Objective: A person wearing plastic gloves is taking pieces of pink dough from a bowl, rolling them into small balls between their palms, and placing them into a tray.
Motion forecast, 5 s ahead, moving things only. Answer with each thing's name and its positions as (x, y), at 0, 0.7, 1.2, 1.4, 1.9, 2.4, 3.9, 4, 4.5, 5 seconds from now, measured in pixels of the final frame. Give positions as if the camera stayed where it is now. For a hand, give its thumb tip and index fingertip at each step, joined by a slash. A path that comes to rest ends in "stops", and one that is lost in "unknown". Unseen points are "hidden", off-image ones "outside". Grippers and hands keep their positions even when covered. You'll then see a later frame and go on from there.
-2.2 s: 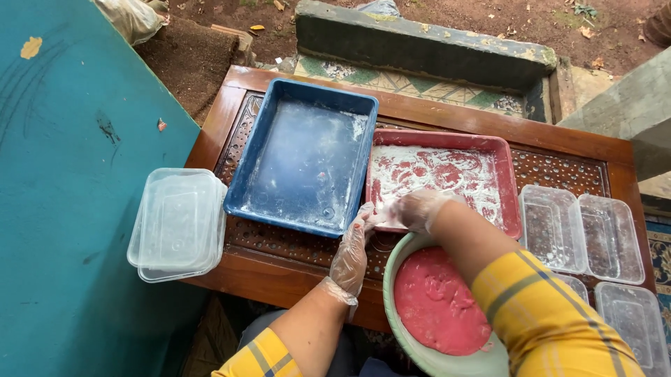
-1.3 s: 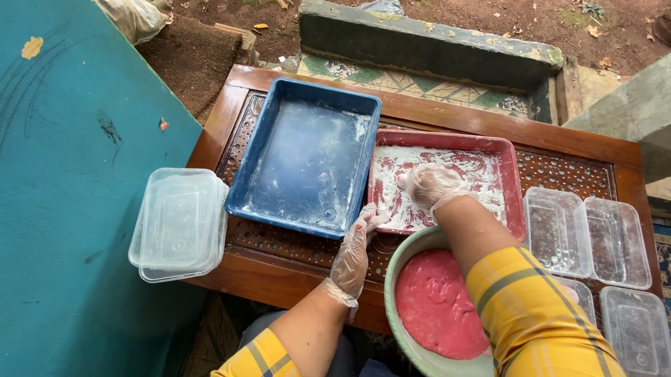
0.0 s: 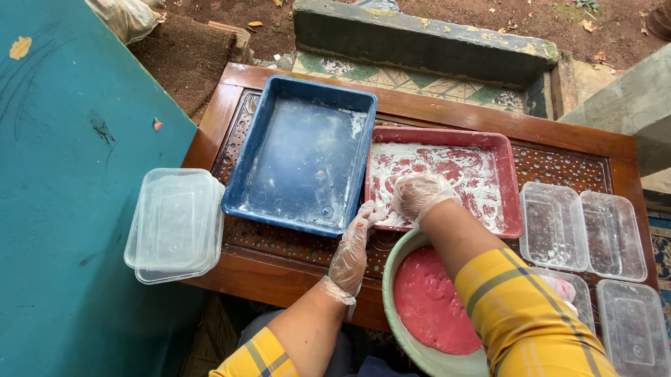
flour-coated pink dough ball: hidden hidden (547, 311) (531, 320) (530, 323) (529, 326) (523, 310) stops
left hand: (368, 213)/(376, 202) (371, 217)/(380, 203) (384, 236)/(391, 218) (393, 245)/(399, 225) (403, 249)/(404, 224) (408, 255)/(407, 226) (441, 311)/(448, 305) (453, 308)/(448, 294) (448, 301)/(444, 286) (451, 297)/(437, 276)
right hand: (394, 201)/(403, 191) (485, 200)/(478, 195) (545, 310)/(548, 301) (509, 302)/(516, 296) (523, 315)/(514, 306) (528, 336)/(516, 324) (442, 254)/(441, 242) (442, 256)/(440, 247) (445, 264)/(441, 251) (459, 261)/(455, 246)

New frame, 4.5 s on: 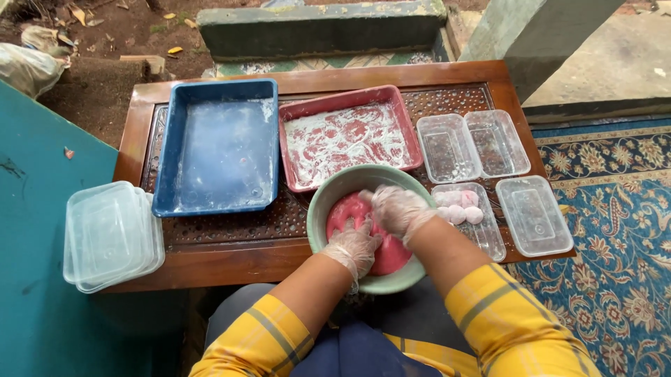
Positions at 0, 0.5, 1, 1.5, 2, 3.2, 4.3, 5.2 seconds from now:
piece of pink dough: hidden (384, 200) (381, 199) (437, 156) (389, 218) hidden (358, 316) (335, 275)
left hand: (379, 236)/(379, 226) (385, 233)/(374, 221) (386, 236)/(378, 222) (373, 248)/(378, 237) (379, 202)/(375, 201) (364, 250)/(387, 238) (341, 316)/(349, 280) (331, 265)/(338, 273)
right hand: (373, 207)/(370, 198) (387, 202)/(383, 191) (383, 205)/(377, 198) (428, 160)/(428, 145) (387, 228)/(388, 222) (384, 292)/(365, 263) (360, 319)/(358, 313) (377, 195)/(378, 198)

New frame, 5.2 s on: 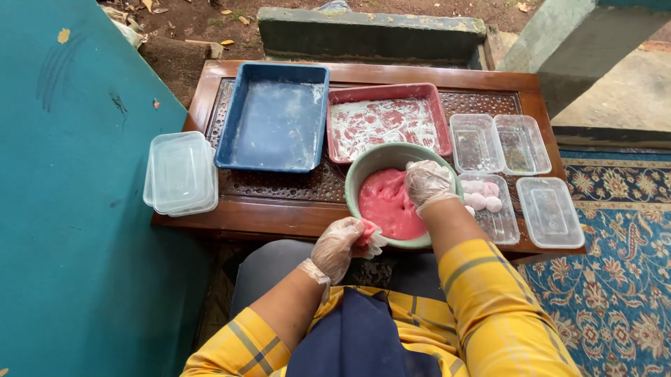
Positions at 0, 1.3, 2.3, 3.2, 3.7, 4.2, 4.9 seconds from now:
piece of pink dough: (367, 231) (374, 231) (384, 259) (388, 269) (372, 268) (386, 285) (385, 288)
left hand: (365, 222)/(370, 230) (378, 227)/(381, 227) (380, 258)/(387, 261) (366, 267)/(372, 272) (382, 267)/(383, 265) (386, 287)/(384, 297) (377, 281)/(394, 288)
right hand: (407, 176)/(408, 180) (395, 217)/(388, 204) (393, 262)/(386, 242) (417, 261)/(417, 265) (373, 285)/(380, 258) (382, 286)/(385, 270) (379, 296)/(378, 269)

